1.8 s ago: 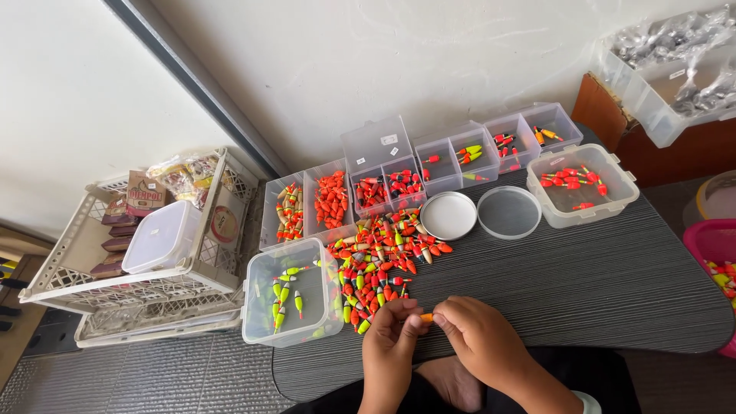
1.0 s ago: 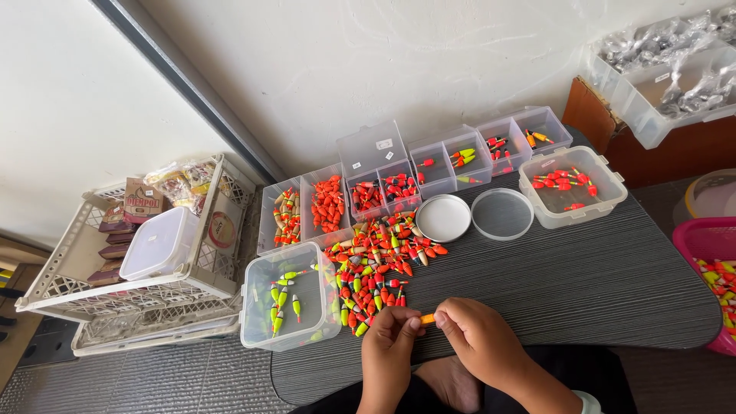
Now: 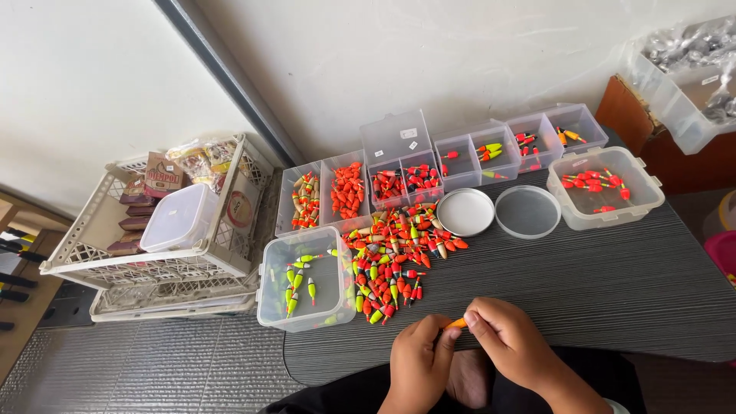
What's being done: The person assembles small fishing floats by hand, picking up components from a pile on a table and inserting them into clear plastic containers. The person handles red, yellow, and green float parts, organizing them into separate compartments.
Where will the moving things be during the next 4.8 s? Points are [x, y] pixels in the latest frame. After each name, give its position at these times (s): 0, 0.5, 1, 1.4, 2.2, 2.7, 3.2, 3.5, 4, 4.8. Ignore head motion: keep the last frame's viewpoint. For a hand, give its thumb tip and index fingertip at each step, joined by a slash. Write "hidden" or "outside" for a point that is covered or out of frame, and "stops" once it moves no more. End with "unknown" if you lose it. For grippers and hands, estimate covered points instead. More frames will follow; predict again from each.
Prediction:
orange fishing float: [459, 323] [459, 321] [456, 319] [453, 318] [576, 137] stops
left hand: [455, 329]/[451, 329] [451, 326]/[448, 327] [446, 322]/[447, 322] [442, 318]/[447, 321] [388, 323]/[378, 320] [436, 322]/[435, 321] [436, 320]/[434, 319] [437, 322]/[437, 323] [437, 323]/[439, 329] [430, 320]/[432, 327]
right hand: [467, 314]/[480, 336] [469, 312]/[482, 334] [467, 311]/[473, 329] [465, 311]/[471, 326] [534, 184]/[537, 177] [450, 323]/[445, 315] [451, 322]/[449, 306] [447, 315]/[458, 321] [450, 317]/[459, 325] [448, 325]/[450, 319]

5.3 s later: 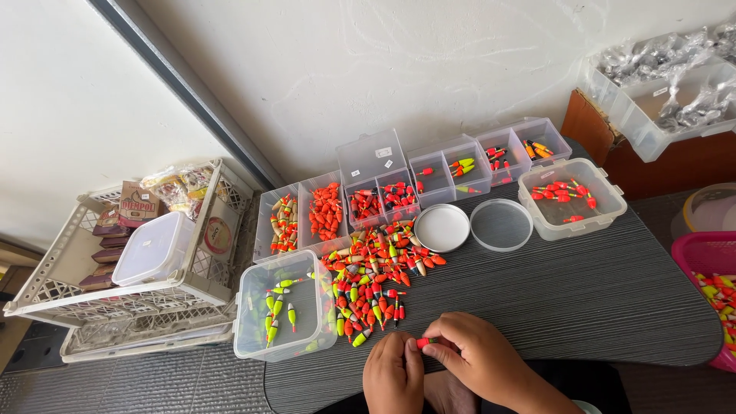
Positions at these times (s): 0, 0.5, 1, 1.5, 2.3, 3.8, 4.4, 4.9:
red and black fishing float: [425, 343] [427, 345] [427, 344] [428, 344] [423, 340] hidden [408, 340] [406, 334]
left hand: [411, 341]/[412, 350] [416, 343]/[415, 354] [412, 340]/[414, 354] [413, 340]/[413, 356] [409, 335]/[411, 351] [399, 346]/[408, 350] [403, 337]/[409, 338] [406, 337]/[402, 328]
right hand: [423, 346]/[430, 345] [427, 343]/[436, 347] [424, 353]/[429, 338] [420, 354]/[429, 344] [424, 345]/[420, 338] [405, 357]/[406, 359] [408, 331]/[412, 329] [416, 329]/[414, 321]

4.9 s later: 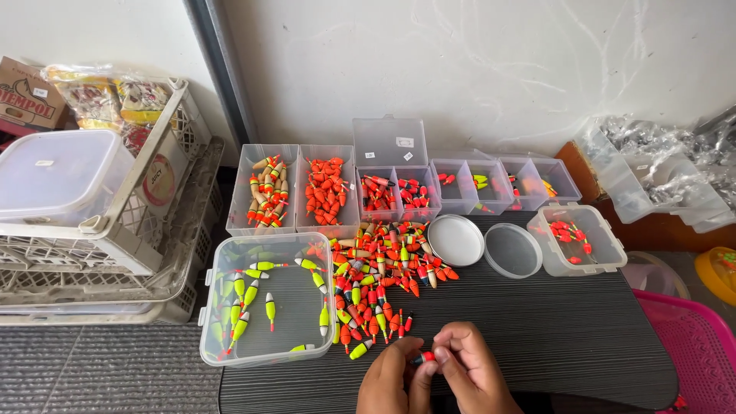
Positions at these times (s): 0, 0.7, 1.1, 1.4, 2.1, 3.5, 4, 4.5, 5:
red and black fishing float: [427, 356] [429, 355] [428, 354] [427, 355] [422, 354] [428, 321] hidden hidden hidden
left hand: [430, 361]/[420, 348] [425, 359]/[423, 351] [428, 360]/[420, 344] [425, 363]/[425, 354] [423, 363]/[418, 346] [427, 362]/[408, 333] [424, 364]/[419, 359] [418, 358]/[420, 365] [419, 360]/[417, 367]
right hand: [441, 353]/[436, 342] [442, 350]/[438, 342] [441, 349]/[437, 341] [437, 348]/[432, 341] [436, 350]/[429, 341] [440, 310]/[433, 305] [412, 291]/[421, 281] [427, 365]/[422, 351] [433, 355]/[431, 359]

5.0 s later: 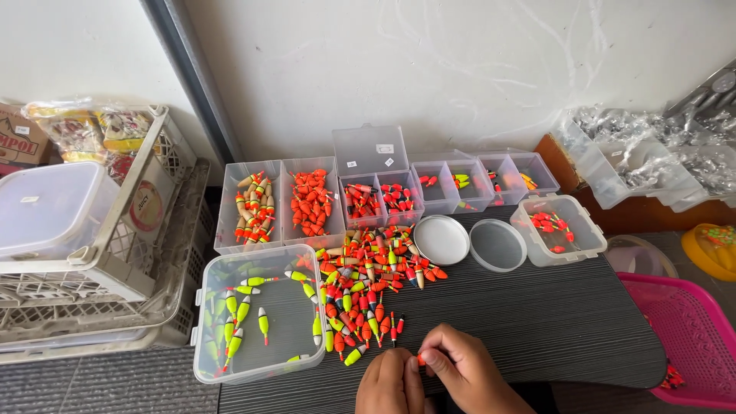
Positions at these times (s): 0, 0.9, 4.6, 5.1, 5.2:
red-orange fishing float: [421, 360] [418, 357] hidden hidden [417, 326]

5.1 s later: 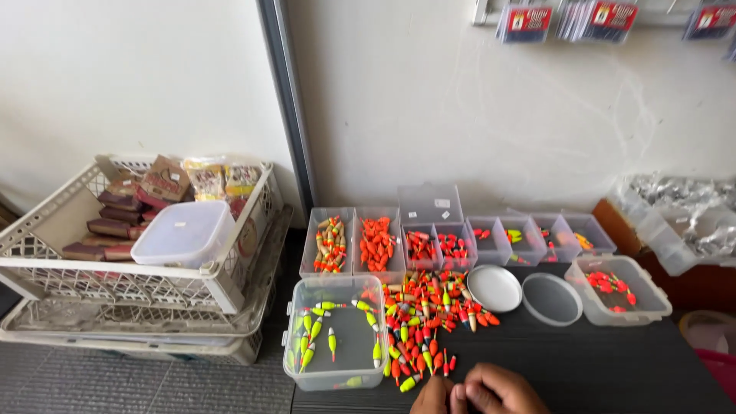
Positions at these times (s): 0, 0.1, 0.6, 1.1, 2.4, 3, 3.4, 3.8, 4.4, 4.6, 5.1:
left hand: [458, 382]/[454, 406] [461, 382]/[456, 381] [465, 383]/[461, 384] [450, 382]/[450, 396] [466, 401]/[461, 411] [464, 399]/outside [458, 398]/outside [456, 396]/outside [456, 394]/[458, 413] [464, 397]/outside [466, 400]/outside
right hand: [466, 387]/[473, 399] [463, 353]/[465, 364] [420, 303]/[435, 304] [453, 368]/[444, 354] [481, 379]/[477, 386] [477, 379]/[482, 399] [475, 384]/[467, 380] [477, 389]/[467, 371] [476, 387]/[469, 381] [479, 378]/[487, 402] [478, 381]/[485, 402]

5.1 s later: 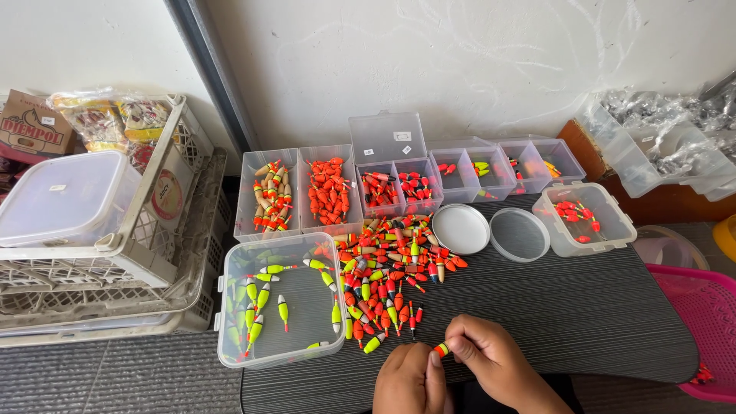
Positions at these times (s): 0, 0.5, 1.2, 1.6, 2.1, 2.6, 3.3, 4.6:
tan float with red and yellow bands: hidden hidden hidden hidden [477, 299] [472, 321] [484, 327] [490, 371]
left hand: [436, 355]/[426, 377] [435, 351]/[426, 369] [443, 339]/[438, 350] [447, 340]/[440, 348] [460, 339]/[437, 342] [468, 328]/[458, 334] [468, 337]/[462, 335] [471, 369]/[465, 371]
right hand: [449, 338]/[456, 356] [447, 341]/[440, 344] [331, 198]/[337, 217] [361, 262]/[355, 253] [480, 312]/[480, 290] [485, 328]/[474, 311] [488, 343]/[486, 317] [495, 374]/[488, 359]

